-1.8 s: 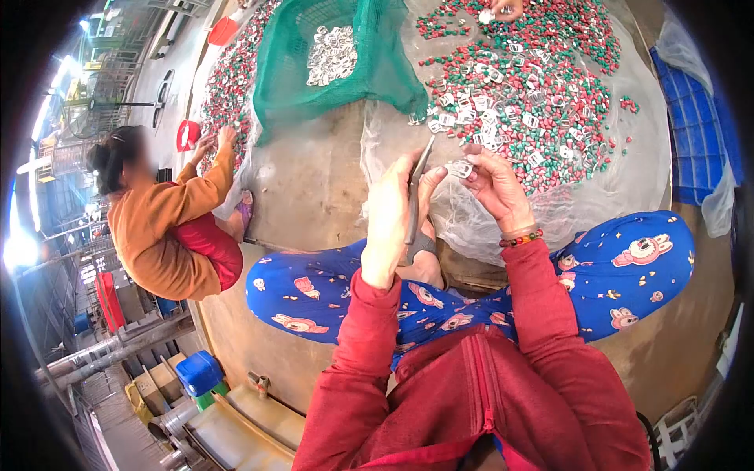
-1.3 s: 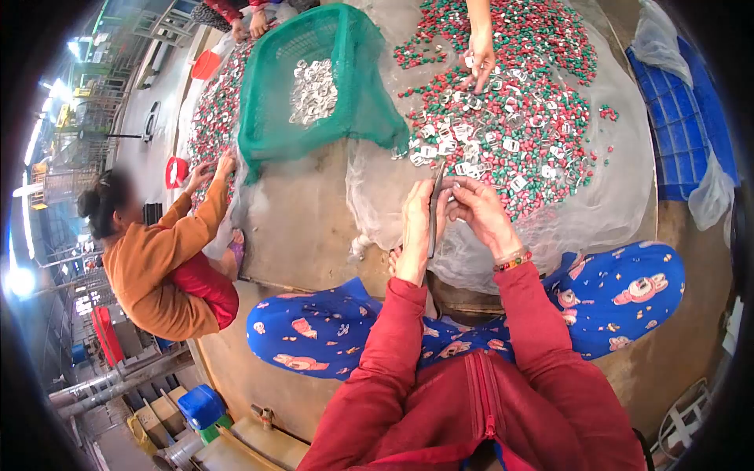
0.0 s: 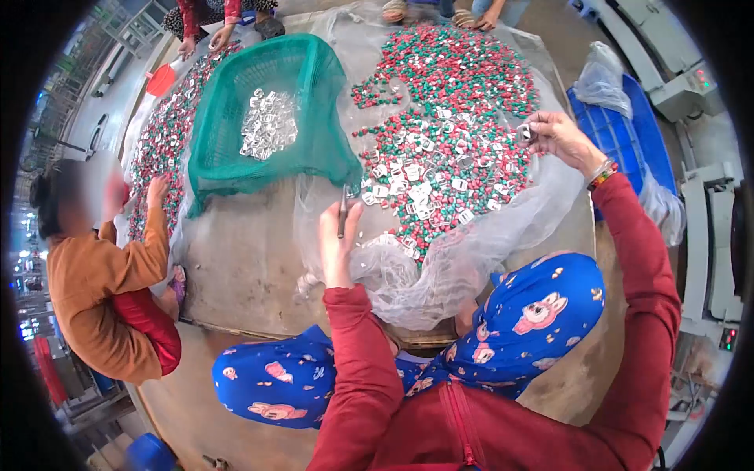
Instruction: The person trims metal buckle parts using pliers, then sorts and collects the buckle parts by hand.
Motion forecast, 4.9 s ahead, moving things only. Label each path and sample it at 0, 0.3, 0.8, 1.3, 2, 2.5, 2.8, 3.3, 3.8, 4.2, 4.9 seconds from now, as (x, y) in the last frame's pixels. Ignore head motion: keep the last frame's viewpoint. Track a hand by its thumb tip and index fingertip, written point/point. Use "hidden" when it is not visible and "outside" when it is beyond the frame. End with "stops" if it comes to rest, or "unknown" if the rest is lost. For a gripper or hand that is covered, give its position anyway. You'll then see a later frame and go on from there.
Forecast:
metal pliers: (343, 215) (267, 246) (290, 238) (402, 215) (409, 194) (411, 207) (421, 216) (423, 224) (418, 220) (426, 219) (446, 264)
silver metal buckle: (527, 132) (461, 170) (448, 169) (413, 166) (411, 168) (405, 180) (417, 191) (425, 197) (424, 189) (428, 190) (447, 214)
left hand: (358, 204)/(351, 209) (275, 235)/(266, 243) (300, 235)/(295, 242) (409, 200)/(400, 191) (411, 193)/(399, 191) (408, 201)/(395, 201) (424, 210)/(415, 212) (427, 213)/(420, 214) (419, 202)/(406, 204) (420, 204)/(409, 201) (473, 235)/(468, 240)
right hand: (530, 121)/(525, 125) (462, 163)/(459, 166) (453, 161)/(447, 165) (422, 154)/(407, 146) (422, 163)/(407, 158) (414, 170)/(401, 173) (425, 180)/(411, 185) (430, 187)/(420, 189) (432, 181)/(423, 182) (433, 185)/(424, 188) (448, 208)/(440, 211)

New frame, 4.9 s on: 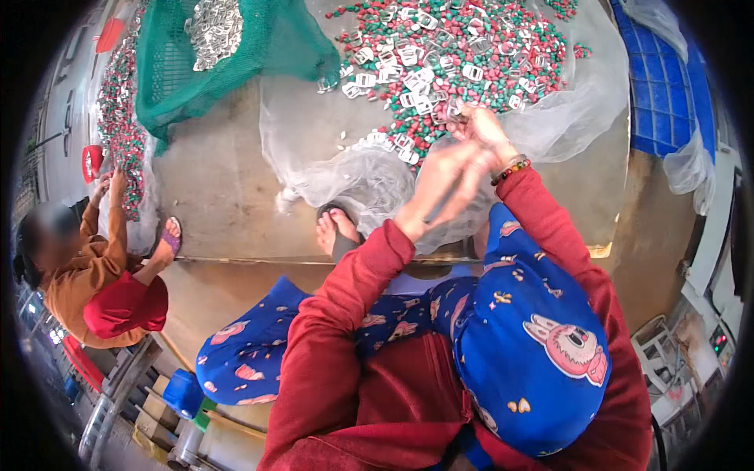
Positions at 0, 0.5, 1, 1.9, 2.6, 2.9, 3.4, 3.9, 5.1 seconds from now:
metal pliers: (448, 194) (422, 141) (418, 147) (396, 125) (405, 134) (404, 136) (378, 124) (415, 156) (411, 152)
silver metal buckle: (455, 112) (436, 105) (433, 104) (419, 112) (420, 111) (416, 109) (398, 122) (417, 111) (411, 119)
left hand: (489, 157)/(482, 162) (422, 124)/(403, 130) (423, 128)/(408, 132) (413, 116)/(399, 104) (408, 128)/(407, 115) (414, 123)/(402, 104) (384, 113)/(383, 108) (410, 136)/(407, 127) (400, 135)/(394, 124)
right hand: (455, 104)/(445, 107) (445, 90)/(429, 91) (440, 92)/(426, 96) (425, 98)/(412, 100) (422, 104)/(409, 104) (418, 98)/(405, 96) (403, 115)/(392, 117) (420, 101)/(413, 104) (416, 111)/(408, 121)

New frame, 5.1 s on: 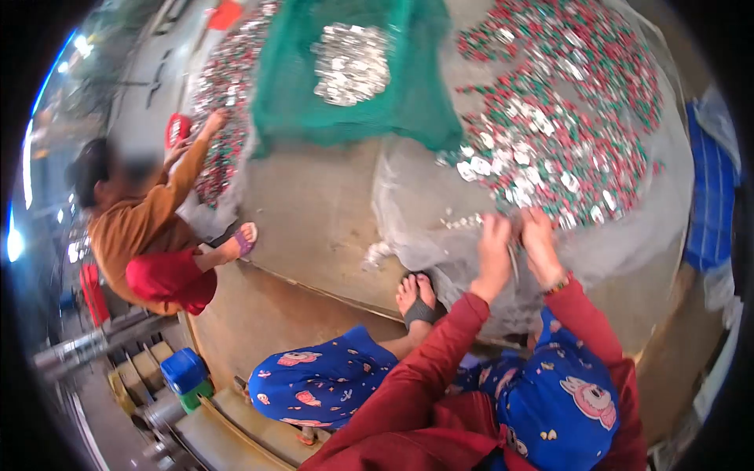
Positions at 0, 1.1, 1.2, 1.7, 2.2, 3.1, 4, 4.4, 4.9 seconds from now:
metal pliers: (512, 250) (356, 250) (346, 250) stops
silver metal buckle: (516, 218) (576, 190) (565, 177) (561, 174) (556, 171) (533, 203) (519, 229) (526, 211) (513, 208)
small bunch of silver buckles: hidden hidden hidden hidden (471, 179) (498, 221) hidden hidden hidden
left hand: (505, 231)/(505, 221) (346, 243)/(331, 226) (379, 205)/(376, 182) (446, 165)/(447, 136) (465, 176)/(463, 168) (504, 194)/(517, 191) (516, 212)/(512, 208) (520, 229)/(514, 223) (512, 217)/(503, 211)
right hand: (522, 212)/(513, 219) (567, 192)/(567, 189) (555, 182)/(557, 175) (485, 139)/(484, 133) (559, 175)/(551, 167) (546, 203)/(530, 191) (523, 217)/(514, 210) (532, 203)/(529, 191) (522, 208)/(516, 206)

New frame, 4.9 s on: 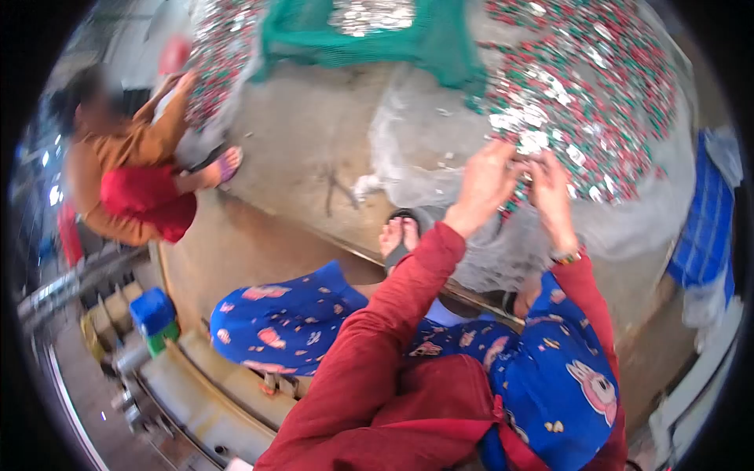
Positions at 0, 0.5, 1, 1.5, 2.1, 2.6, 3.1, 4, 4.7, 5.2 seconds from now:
silver metal buckle: (524, 160) (539, 172) (539, 172) (531, 175) hidden hidden hidden hidden hidden hidden
handful of silver buckles: hidden hidden hidden hidden hidden hidden (491, 105) (499, 88) (479, 106) (469, 116)
left hand: (523, 167)/(515, 160) (535, 185)/(533, 175) (532, 179)/(532, 167) (521, 179)/(522, 164) (457, 74)/(464, 80) (541, 132)/(530, 121) (497, 100)/(501, 98) (508, 81)/(515, 79) (454, 93)/(437, 80) (474, 109)/(472, 111)
right hand: (533, 162)/(527, 160) (549, 164)/(543, 160) (544, 166)/(540, 156) (536, 168)/(533, 157) (560, 135)/(557, 129) (556, 122)/(559, 113) (545, 155)/(542, 134) (579, 145)/(570, 133) (555, 151)/(556, 149) (526, 170)/(533, 158)

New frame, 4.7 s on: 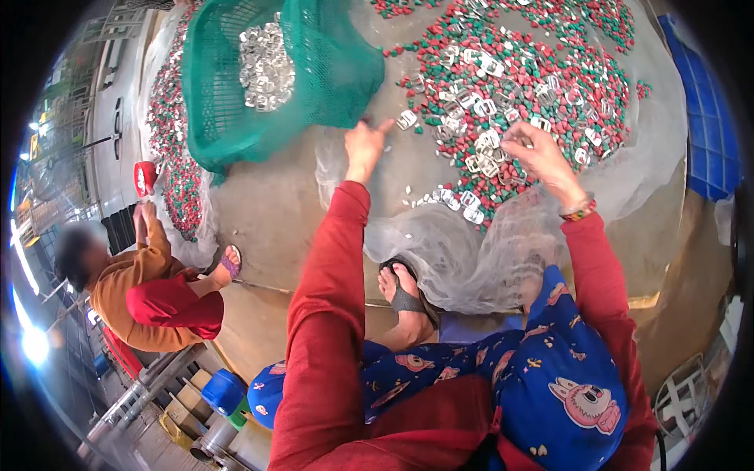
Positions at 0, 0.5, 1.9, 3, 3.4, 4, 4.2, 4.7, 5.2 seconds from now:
handful of silver buckles: (400, 141) (402, 148) hidden hidden (437, 164) (472, 119) (472, 129) (470, 153) (428, 169)
handful of silver buckles: (518, 144) hidden (552, 191) (534, 165) (526, 155) (572, 158) (548, 162) hidden hidden
left hand: (384, 123)/(363, 118) (402, 139)/(404, 140) (459, 202)/(447, 191) (479, 158)/(470, 142) (436, 138)/(448, 133) (488, 111)/(482, 96) (483, 129)/(487, 114) (479, 149)/(479, 134) (447, 180)/(442, 166)
right hand: (505, 146)/(507, 141) (489, 171)/(492, 155) (555, 177)/(547, 179) (497, 139)/(495, 127) (527, 145)/(520, 142) (556, 132)/(560, 134) (535, 163)/(533, 157) (549, 267)/(542, 255) (551, 281)/(549, 272)

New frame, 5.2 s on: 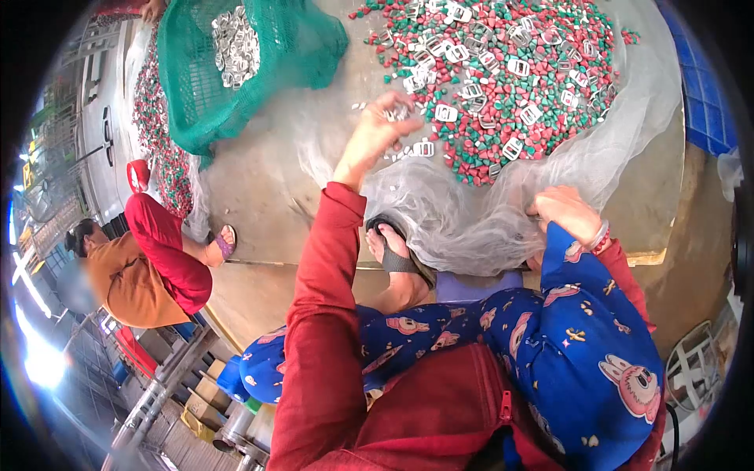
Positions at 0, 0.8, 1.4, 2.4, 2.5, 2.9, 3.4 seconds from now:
handful of silver buckles: (397, 115) (393, 88) hidden (410, 112) (427, 102) (461, 84) (430, 91)
handful of silver buckles: hidden (451, 109) (523, 113) (535, 95) (536, 96) (563, 99) (553, 100)
left hand: (418, 124)/(412, 111) (414, 86)/(401, 81) (428, 85)/(423, 70) (400, 80)/(413, 63) (431, 71)/(441, 59) (458, 88)/(464, 76) (428, 100)/(433, 86)
right hand: (545, 226)/(541, 216) (454, 110)/(452, 103) (512, 94)/(510, 105) (528, 74)/(516, 71) (531, 76)/(517, 73) (557, 74)/(539, 66) (545, 68)/(535, 73)

